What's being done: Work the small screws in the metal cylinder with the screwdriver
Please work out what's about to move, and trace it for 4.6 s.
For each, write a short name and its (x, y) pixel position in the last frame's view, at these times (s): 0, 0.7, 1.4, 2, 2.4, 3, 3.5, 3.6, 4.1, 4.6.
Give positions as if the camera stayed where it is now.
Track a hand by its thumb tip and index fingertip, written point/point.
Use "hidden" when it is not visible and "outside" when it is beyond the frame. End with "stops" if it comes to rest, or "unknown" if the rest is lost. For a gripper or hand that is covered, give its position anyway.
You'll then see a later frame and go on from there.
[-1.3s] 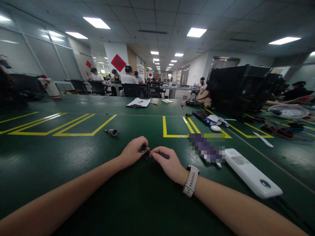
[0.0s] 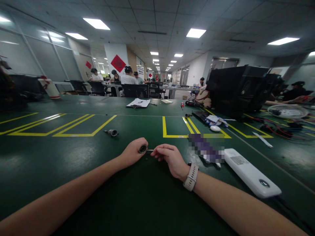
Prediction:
hollow metal cylinder: (143, 149) (143, 150) (144, 152) (144, 152) (143, 151) (144, 150) (142, 149) (142, 150) (144, 153) (138, 143)
left hand: (145, 149)/(145, 151) (145, 152)/(146, 153) (145, 152)/(146, 154) (145, 152)/(146, 154) (144, 152)/(145, 153) (143, 151)/(145, 152) (143, 149)/(144, 150) (144, 150)/(145, 150) (146, 155)/(147, 155) (141, 144)/(140, 145)

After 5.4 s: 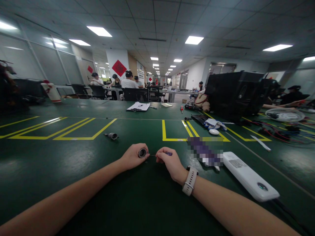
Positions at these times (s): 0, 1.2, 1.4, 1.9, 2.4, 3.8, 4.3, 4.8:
hollow metal cylinder: (142, 153) (130, 157) (127, 157) (127, 160) (135, 151) (153, 166) (154, 169) (152, 171)
purple-handled screwdriver: (161, 155) (154, 154) (142, 160) (159, 197) (171, 165) (182, 169) (175, 192) (171, 198)
left hand: (149, 155)/(147, 155) (139, 159)/(134, 157) (133, 159)/(132, 155) (129, 164)/(132, 157) (138, 156)/(140, 148) (152, 171)/(155, 157) (157, 174)/(158, 161) (156, 172)/(157, 162)
right hand: (158, 155)/(157, 158) (149, 159)/(148, 155) (140, 166)/(137, 163) (166, 211)/(152, 214) (171, 159)/(166, 164) (180, 167)/(175, 171) (169, 193)/(161, 191) (165, 198)/(158, 196)

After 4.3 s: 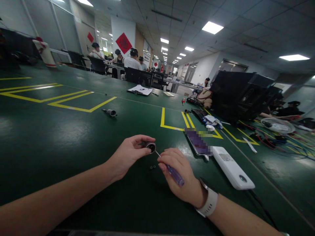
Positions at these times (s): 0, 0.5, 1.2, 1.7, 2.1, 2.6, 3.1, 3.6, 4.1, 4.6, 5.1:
purple-handled screwdriver: (168, 168) (163, 172) (163, 172) (163, 172) (163, 174) (163, 172) (162, 172) (173, 155) (169, 154) (173, 150) (169, 161)
tiny metal screw: (154, 167) hidden hidden hidden hidden hidden hidden hidden (154, 166) (154, 156) hidden
left hand: (153, 151)/(155, 141) (153, 149)/(154, 141) (152, 149)/(154, 142) (153, 148)/(155, 142) (153, 148)/(157, 142) (153, 146)/(156, 142) (153, 147)/(156, 142) (151, 144)/(153, 139) (150, 144)/(149, 138) (149, 144)/(151, 137) (151, 148)/(154, 139)
right hand: (162, 167)/(156, 164) (158, 171)/(152, 169) (158, 171)/(151, 167) (158, 171)/(151, 165) (158, 171)/(150, 166) (158, 170)/(149, 164) (157, 170)/(149, 164) (165, 154)/(161, 158) (165, 147)/(165, 157) (172, 143)/(170, 149) (163, 160)/(158, 161)

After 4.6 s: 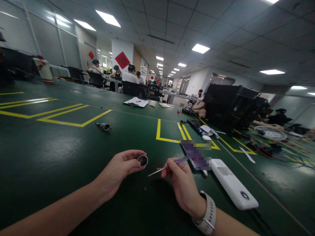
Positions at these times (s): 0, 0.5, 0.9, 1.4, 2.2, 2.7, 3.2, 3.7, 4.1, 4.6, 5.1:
hollow metal cylinder: (142, 161) (145, 162) (145, 164) (144, 165) (143, 161) (143, 161) (144, 163) (144, 163) (144, 163) (133, 140) (129, 140)
purple-handled screwdriver: (168, 167) (164, 182) (157, 193) (158, 194) (166, 175) (166, 178) (169, 174) (169, 176) (168, 177) (162, 170) (142, 143)
tiny metal screw: (145, 189) (145, 189) (145, 189) (145, 189) (145, 189) (149, 192) (154, 195) (153, 195) hidden hidden hidden
left hand: (143, 162)/(146, 153) (146, 166)/(149, 156) (148, 166)/(149, 157) (148, 166)/(150, 158) (145, 163)/(146, 153) (146, 165)/(145, 154) (146, 164)/(146, 155) (145, 164)/(146, 155) (145, 165)/(146, 155) (133, 142)/(133, 136) (129, 141)/(132, 136)
right hand: (168, 159)/(166, 166) (158, 181)/(152, 182) (152, 194)/(145, 193) (153, 195)/(145, 194) (163, 168)/(162, 176) (157, 176)/(157, 185) (166, 165)/(166, 176) (164, 167)/(165, 179) (163, 169)/(163, 181) (161, 161)/(162, 170) (144, 143)/(140, 144)

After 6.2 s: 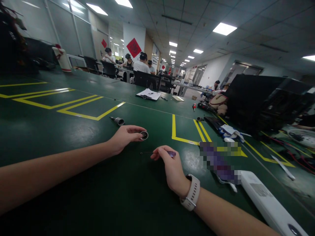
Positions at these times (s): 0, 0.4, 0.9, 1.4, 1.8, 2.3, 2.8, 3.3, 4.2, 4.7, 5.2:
hollow metal cylinder: (144, 136) (134, 142) (134, 141) (141, 141) (142, 143) (143, 144) (143, 144) (143, 144) (143, 147) stops
purple-handled screwdriver: (159, 153) (157, 153) (158, 155) (159, 156) (153, 159) (156, 159) (160, 153) (158, 156) (150, 166) (148, 168) (148, 169)
left hand: (144, 136)/(146, 130) (133, 143)/(137, 136) (135, 144)/(137, 135) (142, 141)/(144, 134) (143, 143)/(145, 136) (144, 145)/(145, 137) (144, 145)/(145, 138) (143, 144)/(142, 139) (143, 146)/(142, 143) stops
right hand: (158, 147)/(154, 152) (155, 148)/(150, 154) (156, 150)/(150, 156) (155, 156)/(148, 156) (148, 162)/(143, 155) (151, 158)/(146, 157) (155, 150)/(150, 150) (153, 155)/(147, 152) (146, 166)/(139, 162) (146, 169)/(138, 166) (145, 170)/(138, 169)

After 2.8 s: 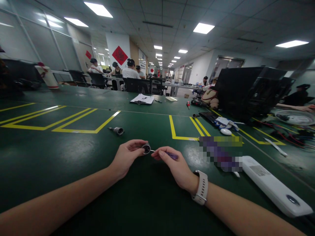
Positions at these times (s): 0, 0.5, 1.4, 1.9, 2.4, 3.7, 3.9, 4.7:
purple-handled screwdriver: (164, 154) (163, 157) (157, 167) (156, 170) (155, 171) (159, 163) (161, 160) (164, 157)
left hand: (147, 149)/(147, 143) (147, 149)/(144, 144) (147, 150)/(145, 148) (147, 150)/(145, 148) (147, 151)/(145, 149) (146, 151)/(144, 145) (146, 151)/(145, 145) (146, 152)/(148, 144)
right hand: (159, 152)/(154, 153) (158, 157)/(152, 155) (153, 168)/(146, 166) (153, 171)/(145, 170) (153, 173)/(146, 173) (155, 165)/(149, 165) (157, 161)/(150, 161) (159, 155)/(153, 157)

